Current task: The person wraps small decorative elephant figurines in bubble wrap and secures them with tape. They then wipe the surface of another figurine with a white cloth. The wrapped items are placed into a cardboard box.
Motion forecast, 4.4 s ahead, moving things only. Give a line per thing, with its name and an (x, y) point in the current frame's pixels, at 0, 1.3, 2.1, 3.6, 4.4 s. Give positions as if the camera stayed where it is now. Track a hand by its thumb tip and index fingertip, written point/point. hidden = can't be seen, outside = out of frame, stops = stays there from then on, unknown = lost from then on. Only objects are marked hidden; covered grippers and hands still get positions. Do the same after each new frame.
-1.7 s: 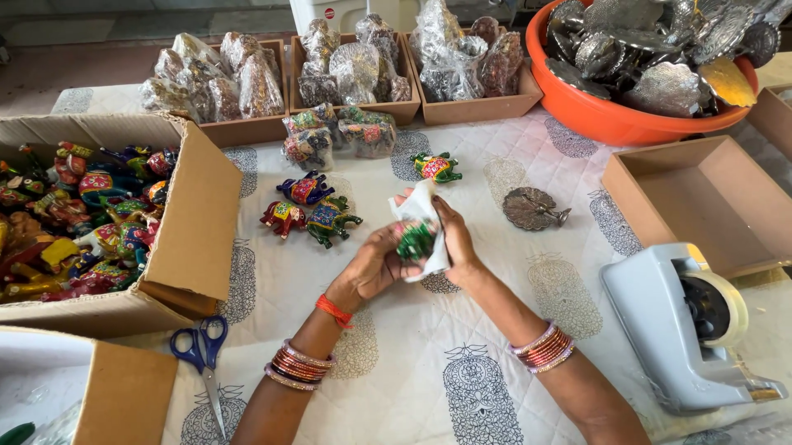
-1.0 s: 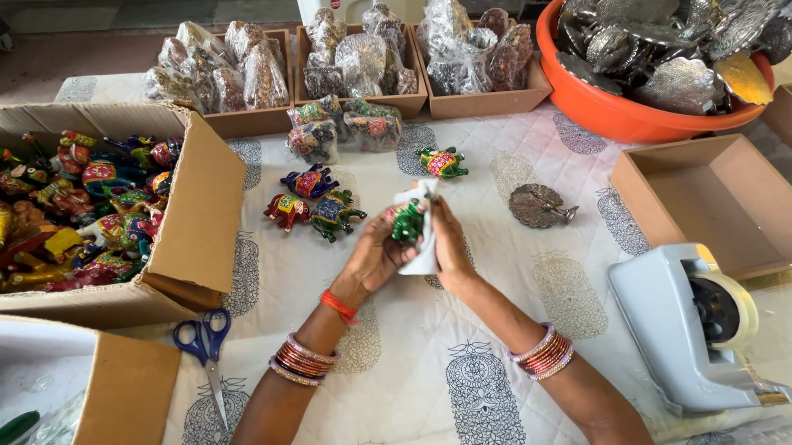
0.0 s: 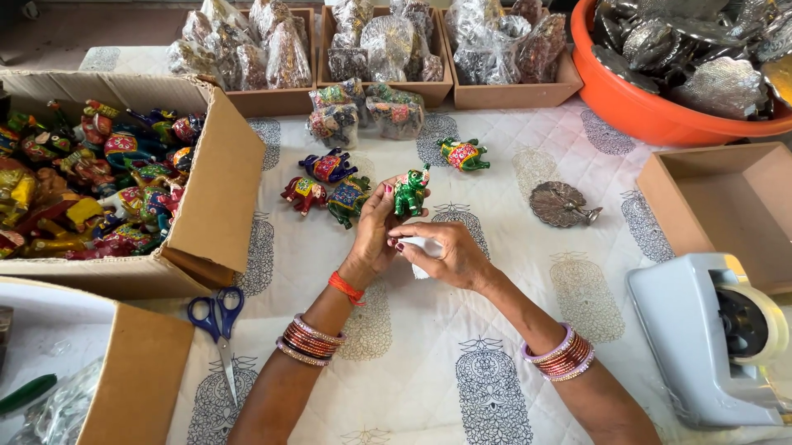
white wiping cloth: (422, 253) (449, 175) (435, 191) (433, 195) (442, 199)
left hand: (389, 186)/(408, 177) (421, 209)/(419, 181) (420, 208)/(405, 183) (430, 218)/(412, 181) (433, 216)/(417, 176)
right hand: (404, 250)/(392, 232) (446, 194)/(455, 160) (440, 210)/(450, 170) (440, 226)/(441, 182) (443, 216)/(446, 172)

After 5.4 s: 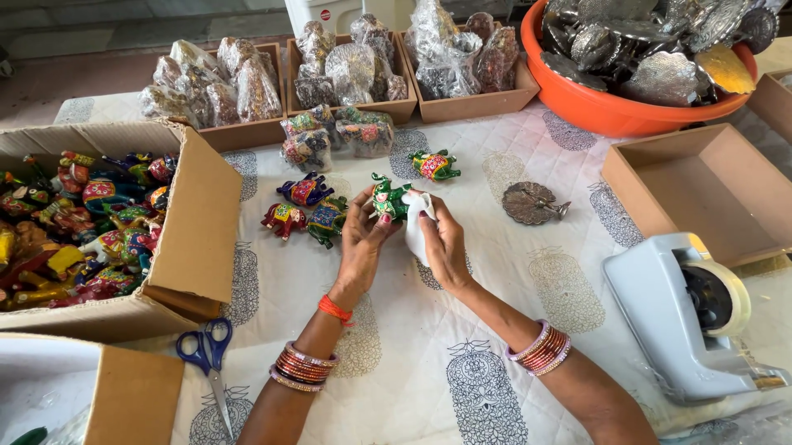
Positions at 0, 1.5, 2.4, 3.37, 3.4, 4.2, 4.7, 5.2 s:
green painted elephant figurine: (389, 199) (366, 202) (356, 202) (384, 203) (383, 204) (389, 203) (372, 199) (380, 210)
white wiping cloth: (420, 220) (388, 191) (382, 208) (413, 223) (412, 224) (408, 206) (389, 208) (388, 201)
left hand: (391, 218)/(379, 190) (373, 215)/(357, 206) (363, 211)/(352, 204) (384, 217)/(375, 206) (384, 218)/(375, 205) (391, 226)/(384, 193) (376, 217)/(372, 189) (379, 224)/(376, 190)
right hand: (423, 214)/(413, 194) (407, 230)/(394, 191) (402, 236)/(384, 211) (420, 215)/(411, 203) (420, 215)/(411, 202) (426, 219)/(412, 206) (413, 223)/(392, 198) (420, 224)/(397, 198)

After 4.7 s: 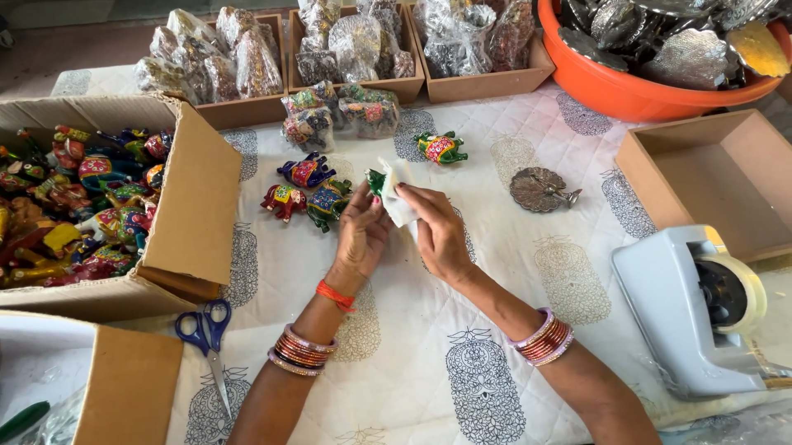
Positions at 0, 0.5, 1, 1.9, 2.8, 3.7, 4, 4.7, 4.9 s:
green painted elephant figurine: (380, 185) (388, 196) (415, 211) (414, 214) (406, 219) (386, 215) (396, 216) (386, 215) (408, 228)
white wiping cloth: (397, 195) (397, 188) (411, 179) (407, 196) (408, 183) (396, 188) (401, 187) (397, 180) (414, 191)
left hand: (384, 203)/(380, 175) (387, 211)/(385, 176) (404, 219)/(404, 185) (403, 218)/(398, 189) (410, 218)/(413, 195) (385, 203)/(382, 182) (391, 202)/(397, 192) (370, 192)/(395, 188) (404, 207)/(420, 202)
right hand: (422, 211)/(401, 185) (429, 212)/(406, 184) (439, 208)/(415, 175) (436, 206)/(417, 196) (429, 213)/(417, 173) (413, 218)/(401, 197) (424, 212)/(411, 193) (413, 222)/(386, 198) (432, 213)/(404, 183)

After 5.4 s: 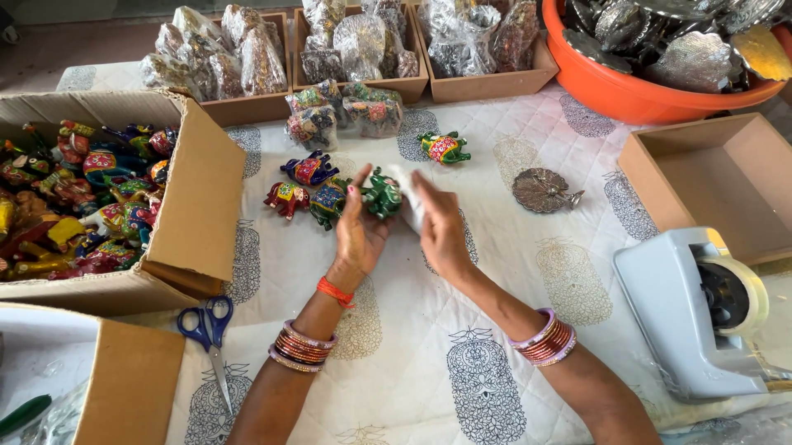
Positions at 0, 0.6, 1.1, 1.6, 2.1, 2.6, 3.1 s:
green painted elephant figurine: (381, 194) (394, 201) (395, 201) (403, 213) (394, 207) (379, 200) (379, 200)
white wiping cloth: (407, 195) (401, 189) (402, 187) (405, 188) (402, 183) (391, 175) (385, 180)
left hand: (349, 185)/(365, 165) (368, 190)/(384, 172) (370, 189)/(389, 171) (401, 199)/(401, 177) (393, 198)/(389, 177) (385, 199)/(374, 179) (375, 196)/(366, 183)
right hand: (427, 213)/(416, 173) (421, 216)/(409, 178) (425, 213)/(413, 175) (431, 217)/(416, 177) (424, 216)/(411, 178) (408, 226)/(390, 195) (392, 229)/(388, 189)

